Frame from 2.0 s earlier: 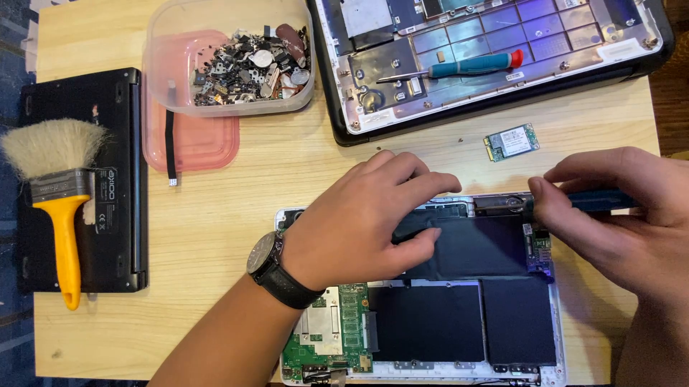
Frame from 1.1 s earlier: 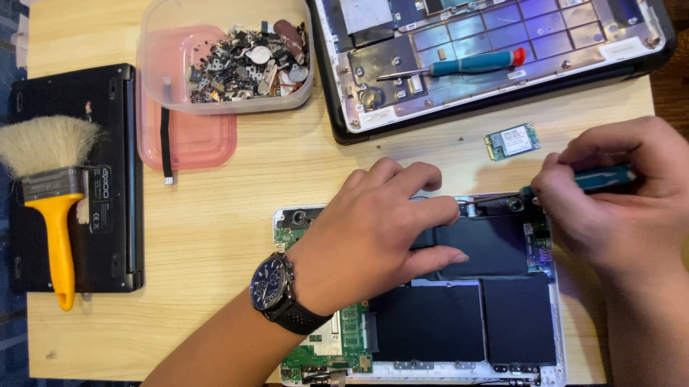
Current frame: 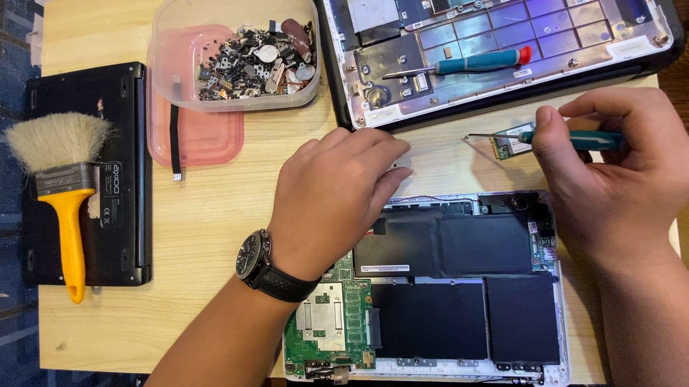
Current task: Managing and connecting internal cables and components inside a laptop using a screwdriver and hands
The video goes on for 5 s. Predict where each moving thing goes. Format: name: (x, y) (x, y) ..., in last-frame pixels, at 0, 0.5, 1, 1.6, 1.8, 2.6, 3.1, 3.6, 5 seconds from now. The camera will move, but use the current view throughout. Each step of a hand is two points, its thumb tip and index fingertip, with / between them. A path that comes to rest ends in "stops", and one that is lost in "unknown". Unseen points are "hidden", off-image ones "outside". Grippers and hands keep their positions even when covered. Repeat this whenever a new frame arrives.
teal screwdriver with red cap: (573, 140) (571, 140) (562, 176) (560, 181) (560, 181) (559, 183) (559, 182) (573, 196) (583, 199)
tiny metal screw: (466, 138) (466, 138) (440, 186) (440, 191) (442, 190) hidden hidden hidden hidden
left hand: (403, 170)/(401, 156) (404, 166)/(403, 154) (444, 195)/(444, 161) (445, 194)/(443, 185) (445, 194)/(440, 185) (444, 192)/(443, 189) (444, 192)/(437, 189) (451, 203)/(440, 197) (451, 205)/(442, 203)
right hand: (548, 106)/(570, 116) (546, 104)/(564, 117) (535, 146)/(563, 142) (535, 155)/(564, 150) (537, 153)/(568, 152) (535, 156)/(561, 153) (536, 154)/(564, 154) (533, 173)/(567, 170) (546, 170)/(577, 168)

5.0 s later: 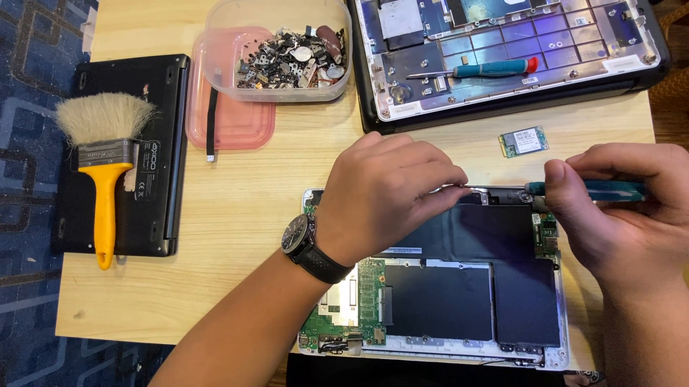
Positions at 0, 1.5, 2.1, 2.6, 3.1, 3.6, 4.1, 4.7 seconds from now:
teal screwdriver with red cap: (581, 190) (614, 351) (613, 361) (620, 358) (609, 380) (623, 383) outside outside
left hand: (465, 187)/(458, 185) (516, 327)/(470, 310) (527, 335)/(477, 306) (532, 342)/(498, 313) (529, 335)/(487, 305) (512, 350)/(502, 298) (448, 367)/(482, 332) (451, 368)/(485, 333)
right hand: (549, 164)/(577, 163) (593, 341)/(677, 327) (601, 352)/(676, 351) (617, 361)/outside (585, 368)/(586, 347) (619, 384)/(688, 367) outside/(577, 372) outside/(551, 373)

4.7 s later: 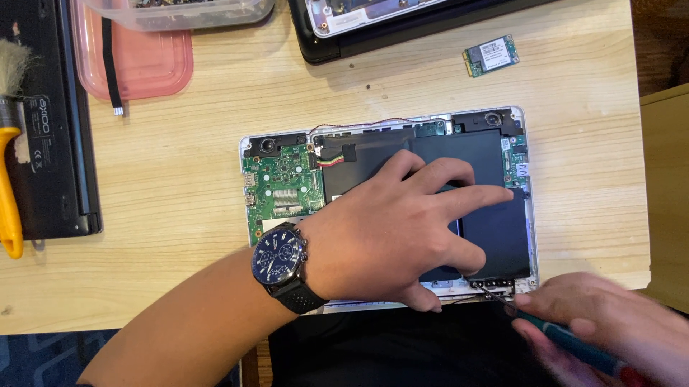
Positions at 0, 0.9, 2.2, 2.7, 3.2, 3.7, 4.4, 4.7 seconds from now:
teal screwdriver with red cap: (557, 332) (538, 318) hidden hidden hidden hidden (623, 225) (598, 230)
left hand: (423, 310)/(455, 271) (433, 310)/(458, 274) (431, 318)/(463, 276) (434, 317)/(463, 274) (432, 315)/(460, 275) (432, 320)/(460, 279) (331, 68)/(326, 63) (328, 68)/(332, 75)
right hand: (537, 338)/(523, 301) (511, 310)/(519, 304) (513, 325)/(518, 322) (481, 305)/(525, 315) (498, 320)/(484, 291) (504, 328)/(499, 311) (613, 223)/(631, 215) (586, 217)/(597, 215)

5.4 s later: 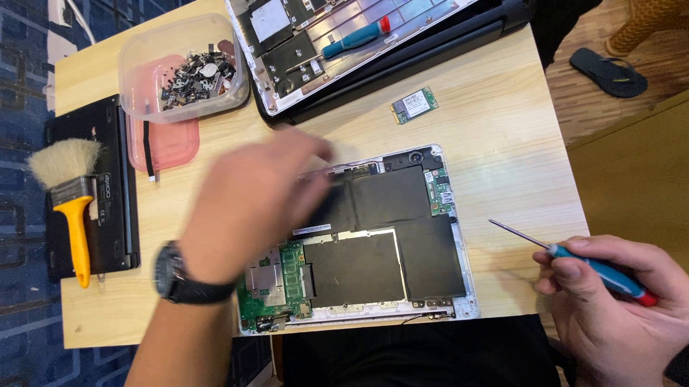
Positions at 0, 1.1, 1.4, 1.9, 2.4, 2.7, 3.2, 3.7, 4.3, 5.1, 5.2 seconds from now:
teal screwdriver with red cap: (571, 257) (569, 256) (574, 254) (534, 264) (544, 160) (510, 155) (504, 158) (498, 161) (498, 159) (471, 223) (454, 214)
left hand: (324, 178)/(326, 158) (433, 231)/(439, 206) (448, 239)/(441, 225) (458, 246)/(451, 221) (445, 277)/(441, 244) (443, 271)/(437, 248) (442, 276)/(438, 249) (441, 279)/(439, 248) (438, 278)/(439, 248) (441, 278)/(429, 252) (441, 279)/(436, 248)
right hand: (560, 252)/(579, 251) (566, 239)/(603, 254) (577, 251)/(604, 263) (510, 259)/(552, 261) (541, 168)/(557, 143) (526, 128)/(513, 141) (516, 133)/(506, 144) (509, 137)/(500, 149) (509, 134)/(502, 148) (443, 237)/(486, 230) (453, 236)/(460, 231)

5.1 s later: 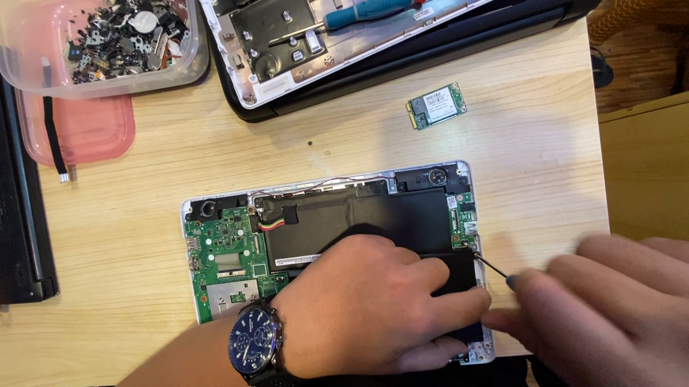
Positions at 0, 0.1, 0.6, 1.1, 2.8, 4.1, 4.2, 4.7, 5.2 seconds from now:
teal screwdriver with red cap: (517, 284) (498, 274) (522, 280) (491, 264) hidden (330, 159) (332, 174) (352, 191) (338, 193)
left hand: (469, 341)/(454, 308) (471, 344)/(463, 303) (468, 347)/(470, 301) (470, 345)/(463, 304) (261, 169)/(279, 148) (193, 201)/(188, 186) (200, 211)/(196, 189) (218, 223)/(203, 196) (210, 211)/(208, 191)
right hand: (481, 301)/(533, 294) (503, 310)/(503, 294) (494, 283)/(517, 273) (519, 279)/(494, 269) unknown

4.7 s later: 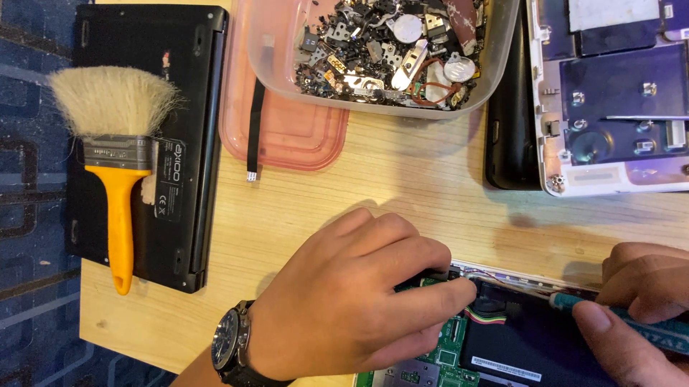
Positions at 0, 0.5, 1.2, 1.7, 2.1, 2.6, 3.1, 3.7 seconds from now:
teal screwdriver with red cap: (603, 313) (596, 317) (597, 325) (515, 320) (508, 326) (559, 296) (588, 330) (624, 297)
left hand: (442, 311)/(457, 289) (449, 303)/(463, 284) (448, 304)/(453, 280) (446, 315)/(462, 278) (430, 346)/(465, 278) (423, 347)/(450, 274) (426, 347)/(448, 283) (441, 337)/(456, 288)
right hand: (576, 308)/(642, 329) (559, 305)/(629, 345) (565, 321)/(630, 334) (517, 337)/(527, 320) (460, 323)/(488, 301) (486, 282)/(561, 262) (530, 332)/(564, 257) (584, 271)/(610, 265)

